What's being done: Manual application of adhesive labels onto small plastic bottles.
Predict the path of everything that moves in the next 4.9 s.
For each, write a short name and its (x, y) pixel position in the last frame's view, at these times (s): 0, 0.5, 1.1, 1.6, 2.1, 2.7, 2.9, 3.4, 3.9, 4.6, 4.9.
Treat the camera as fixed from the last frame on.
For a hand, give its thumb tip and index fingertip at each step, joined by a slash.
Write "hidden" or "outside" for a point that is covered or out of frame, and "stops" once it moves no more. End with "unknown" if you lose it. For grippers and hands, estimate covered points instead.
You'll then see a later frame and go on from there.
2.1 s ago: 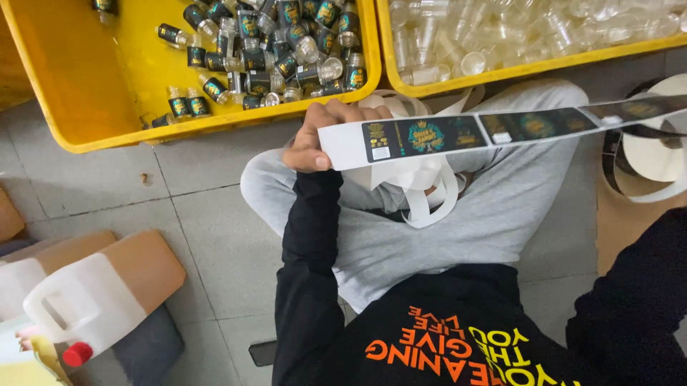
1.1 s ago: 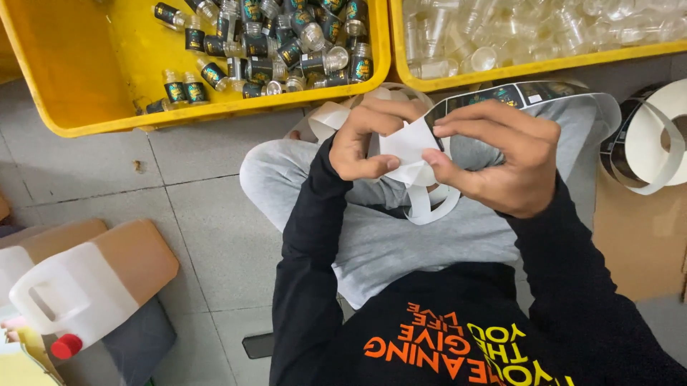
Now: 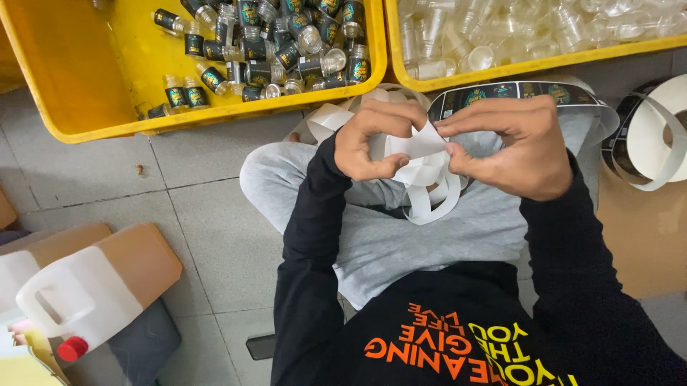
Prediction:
long white backing strip with black labels: (423, 142) (420, 131) (414, 106) (422, 133) stops
black label with teal and gold logo: hidden (506, 96) (545, 37) (506, 145) (451, 135) (377, 117) (372, 117) (367, 104) (382, 119) (392, 133) (394, 137)
small clear plastic bottle: hidden hidden hidden hidden hidden hidden hidden (436, 29) (433, 80) (442, 90) (434, 98)
left hand: (399, 166)/(397, 151) (355, 156)/(366, 145) (352, 123)/(336, 87) (476, 191)/(457, 112) (453, 166)/(446, 115) (379, 152)/(368, 99) (376, 149)/(365, 95) (374, 133)/(358, 80) (396, 151)/(379, 100) (405, 156)/(388, 115) (403, 160)/(389, 122)
right hand: (449, 152)/(442, 129) (560, 93)/(562, 69) (634, 94)/(660, 84) (532, 117)/(549, 127) (485, 109)/(522, 96) (437, 7)/outside (437, 14)/(458, 3) (430, 60)/(452, 12) (422, 126)/(451, 31) (435, 154)/(456, 36) (437, 167)/(433, 58)

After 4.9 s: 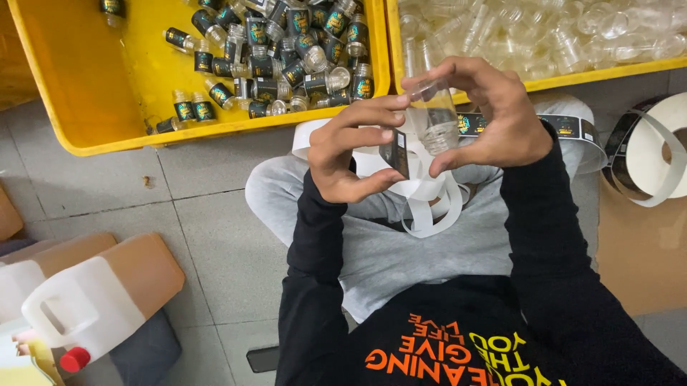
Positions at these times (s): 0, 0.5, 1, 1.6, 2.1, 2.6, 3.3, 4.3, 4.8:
black label with teal and gold logo: (395, 153) (394, 150) (401, 153) (398, 153) (388, 144) (404, 168) (404, 167) (405, 170) (406, 175)
small clear plastic bottle: (434, 116) (436, 121) (437, 117) (434, 128) (441, 121) (439, 122) (441, 117) (452, 119) (442, 111)
left hand: (404, 175)/(390, 140) (404, 172)/(394, 145) (407, 174)/(399, 144) (410, 177)/(399, 147) (407, 168)/(395, 138) (414, 191)/(402, 153) (413, 192)/(403, 152) (414, 197)/(402, 152) (418, 203)/(407, 155)
right hand: (437, 182)/(433, 79) (439, 184)/(431, 81) (443, 178)/(435, 59) (435, 172)/(427, 84) (446, 173)/(449, 88) (434, 160)/(443, 71) (443, 156)/(452, 68) (450, 165)/(459, 78) (438, 143)/(454, 64)

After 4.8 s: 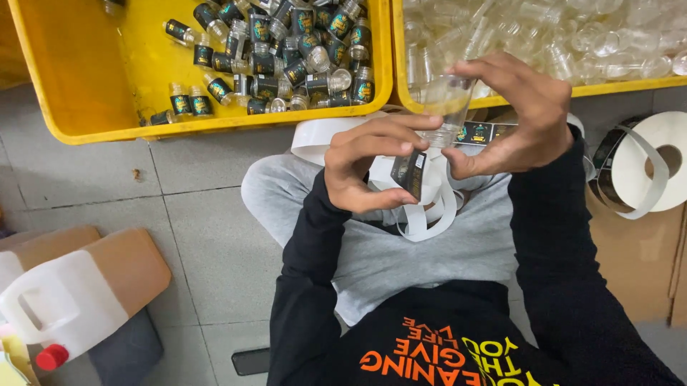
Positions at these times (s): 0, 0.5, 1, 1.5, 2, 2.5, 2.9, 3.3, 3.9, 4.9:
black label with teal and gold logo: (409, 173) (402, 153) (401, 161) (399, 149) (401, 160) (412, 149) (420, 156) (423, 169) (417, 178) (402, 169)
small clear plastic bottle: (444, 112) (439, 114) (445, 108) (442, 109) (447, 116) (465, 115) (459, 108) (467, 103) (458, 112) (458, 119)
left hand: (418, 201)/(412, 152) (413, 180)/(402, 133) (412, 191)/(404, 143) (414, 173)/(402, 130) (417, 183)/(406, 142) (424, 171)/(418, 140) (435, 176)/(425, 143) (437, 189)/(431, 155) (430, 199)/(421, 161) (415, 192)/(403, 151)
right hand: (438, 143)/(459, 65) (435, 149)/(453, 69) (446, 141)/(456, 47) (450, 134)/(441, 65) (427, 143)/(427, 87) (481, 99)/(445, 84) (493, 111)/(444, 68) (540, 120)/(492, 55) (442, 179)/(458, 55) (431, 174)/(469, 74)

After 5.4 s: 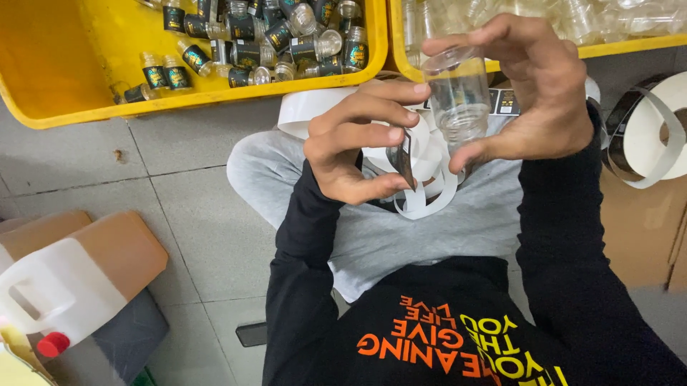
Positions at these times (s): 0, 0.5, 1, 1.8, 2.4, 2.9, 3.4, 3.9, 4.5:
black label with teal and gold logo: (400, 158) (401, 161) (392, 156) (414, 128) (411, 128) (412, 126) (412, 126) (422, 130) (406, 146)
small clear plastic bottle: (457, 96) (458, 100) (456, 107) (460, 117) (457, 119) (456, 120) (457, 121) (449, 124) (431, 141)
left hand: (413, 181)/(401, 140) (412, 188)/(400, 146) (404, 184)/(388, 138) (419, 145)/(419, 124) (419, 146)/(421, 123) (418, 145)/(421, 122) (419, 144)/(422, 121) (435, 166)/(420, 124) (420, 142)/(407, 127)
right hand: (455, 174)/(479, 42) (450, 163)/(469, 44) (457, 163)/(478, 65) (439, 170)/(451, 83) (439, 169)/(449, 86) (439, 170)/(449, 90) (439, 173)/(449, 92) (439, 175)/(445, 100) (427, 188)/(424, 119)

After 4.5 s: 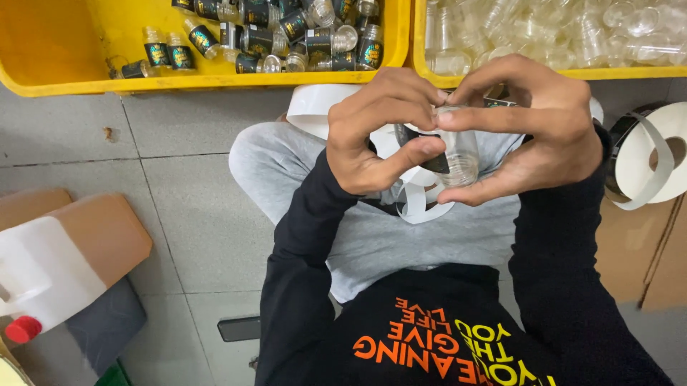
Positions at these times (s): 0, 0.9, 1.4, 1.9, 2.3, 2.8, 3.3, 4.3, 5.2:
long white backing strip with black labels: (416, 177) (416, 177) (416, 177) (416, 177) (416, 177) (416, 177) (416, 177) (476, 114) (489, 103)
black label with teal and gold logo: (424, 150) (428, 136) (416, 133) (430, 117) (430, 113) (425, 111) (367, 54) hidden hidden
small clear plastic bottle: (451, 147) (445, 137) (431, 113) (440, 114) (440, 112) (438, 111) (376, 51) hidden hidden
left hand: (441, 147)/(431, 131) (443, 157)/(440, 109) (429, 116)/(424, 86) (447, 149)/(435, 81) (448, 146)/(430, 82) (445, 150)/(420, 81) (397, 79)/(360, 28) (445, 122)/(444, 103) (454, 120)/(471, 111)
right hand: (438, 195)/(445, 124) (488, 167)/(457, 75) (443, 129)/(460, 86) (478, 110)/(487, 82) (487, 115)/(483, 79) (476, 116)/(486, 85) (487, 83)/(484, 60) (486, 103)/(491, 98) (466, 125)/(485, 113)

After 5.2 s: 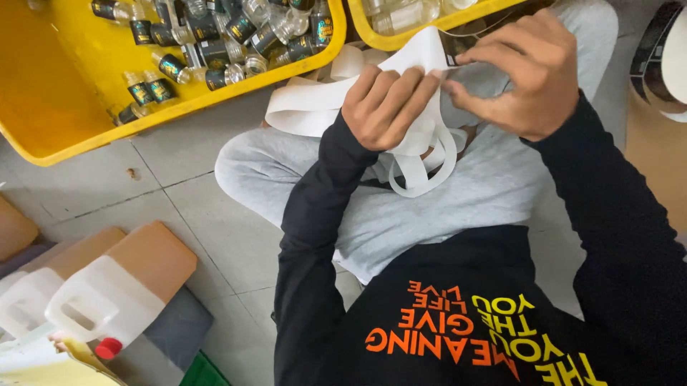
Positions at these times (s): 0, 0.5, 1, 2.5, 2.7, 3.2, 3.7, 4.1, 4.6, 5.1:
long white backing strip with black labels: (429, 56) (411, 68) (409, 72) (436, 82) (432, 79) (418, 80) (417, 86) (418, 84) (415, 87) (412, 85)
left hand: (423, 78)/(432, 65) (420, 83)/(413, 80) (426, 102)/(413, 103) (413, 116)/(414, 111) (419, 114)/(416, 113) (419, 114)/(416, 124) (419, 114)/(419, 124) (419, 111)/(421, 122) (417, 126)/(418, 121) (416, 125)/(418, 117)
right hand: (448, 77)/(466, 59) (450, 74)/(459, 80) (427, 111)/(440, 70) (476, 93)/(487, 35) (443, 103)/(451, 42) (439, 105)/(440, 51) (445, 103)/(448, 51) (448, 96)/(453, 54) (443, 99)/(447, 52) (443, 96)/(443, 50)

